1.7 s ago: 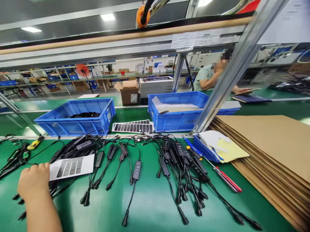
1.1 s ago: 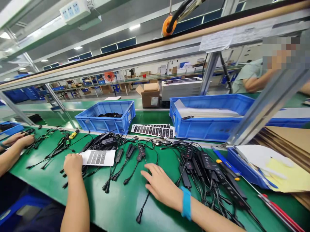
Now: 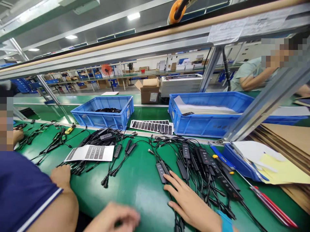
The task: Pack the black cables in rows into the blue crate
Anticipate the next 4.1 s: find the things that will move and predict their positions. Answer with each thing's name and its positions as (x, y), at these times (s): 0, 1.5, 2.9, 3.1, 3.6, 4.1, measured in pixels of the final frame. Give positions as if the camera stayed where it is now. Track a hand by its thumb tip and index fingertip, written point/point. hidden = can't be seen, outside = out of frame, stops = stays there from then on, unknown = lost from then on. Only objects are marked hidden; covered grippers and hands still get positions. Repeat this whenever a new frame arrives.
bundle of black cables: (162, 173) (168, 186) (163, 186) (162, 190) (165, 195) (166, 191)
right hand: (170, 200)/(164, 191) (178, 192)/(176, 187) (174, 182)/(171, 179) (175, 189)/(169, 182) (191, 193)/(191, 190) (177, 182)/(168, 175)

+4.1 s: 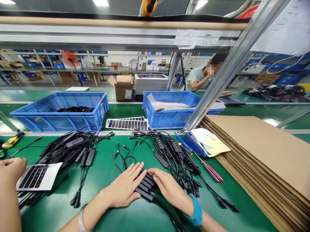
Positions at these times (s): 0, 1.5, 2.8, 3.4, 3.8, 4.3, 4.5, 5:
left hand: (139, 197)/(148, 173) (135, 181)/(136, 151) outside outside outside outside outside outside
right hand: (155, 175)/(148, 171) (144, 188)/(147, 163) unknown

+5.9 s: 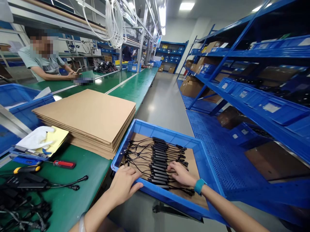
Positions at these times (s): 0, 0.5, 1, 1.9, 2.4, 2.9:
brown cardboard sheet: (89, 111) (89, 111) (89, 111) (89, 111) (89, 111) (106, 132)
left hand: (143, 184)/(141, 178) (143, 184)/(142, 178) (143, 184)/(142, 178) (144, 187)/(143, 176) (107, 169)/(106, 163) (88, 147)/(86, 142)
right hand: (175, 174)/(168, 170) (172, 166)/(168, 162) (172, 159)/(168, 155) (165, 144)/(163, 141) (108, 137)/(103, 131) (124, 157)/(113, 148)

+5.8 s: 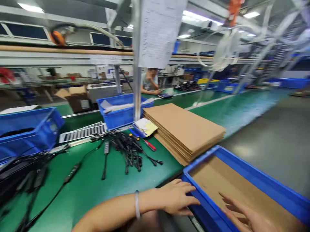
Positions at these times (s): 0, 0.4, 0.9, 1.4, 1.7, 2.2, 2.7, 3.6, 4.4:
bundle of black cables: (73, 173) (76, 165) (80, 168) (97, 168) (96, 170) (97, 172) (100, 172) (97, 170) (98, 169)
left hand: (194, 218)/(198, 202) (78, 163)/(86, 161) (85, 170)/(83, 165) (97, 172)/(97, 164) (97, 175)/(100, 166) (99, 180)/(100, 171) (98, 183)/(102, 172) (98, 182)/(103, 162) (99, 182)/(104, 160)
right hand: (224, 208)/(218, 196) (115, 156)/(112, 154) (103, 162)/(100, 149) (107, 167)/(101, 166) (112, 149)/(109, 145) (111, 166)/(106, 164) (108, 165)/(101, 162) (110, 155)/(108, 152) (114, 155)/(113, 152)

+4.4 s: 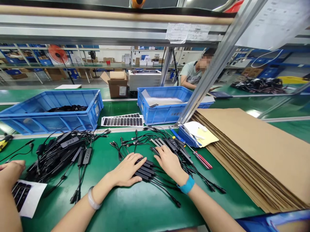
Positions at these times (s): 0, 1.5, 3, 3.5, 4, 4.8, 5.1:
bundle of black cables: (144, 169) (141, 170) outside outside hidden hidden hidden
bundle of black cables: hidden hidden (177, 153) (177, 153) (164, 150) (150, 162) (155, 164)
left hand: (143, 182)/(148, 159) (139, 182)/(141, 152) outside outside (152, 153)/(159, 146) (140, 165)/(139, 160) (149, 172)/(146, 170)
right hand: (156, 156)/(154, 151) (142, 182)/(142, 158) outside outside unknown

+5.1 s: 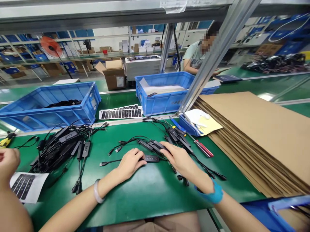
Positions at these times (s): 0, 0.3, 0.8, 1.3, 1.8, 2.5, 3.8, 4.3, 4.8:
bundle of black cables: (151, 155) (150, 159) (148, 164) (146, 162) (148, 162) (148, 165) stops
left hand: (147, 162)/(144, 160) (143, 166)/(145, 159) (145, 170)/(146, 165) (142, 170)/(146, 163) (147, 172)/(145, 162) (145, 172)/(148, 164) (147, 175)/(148, 158) (145, 174)/(150, 160) (146, 177)/(151, 156)
right hand: (161, 150)/(158, 145) (163, 159)/(156, 152) (152, 159)/(149, 158) (156, 164)/(152, 165) (159, 158)/(159, 151) (157, 158)/(156, 149) (154, 155)/(150, 147) (161, 155)/(148, 150) (170, 151)/(170, 150)

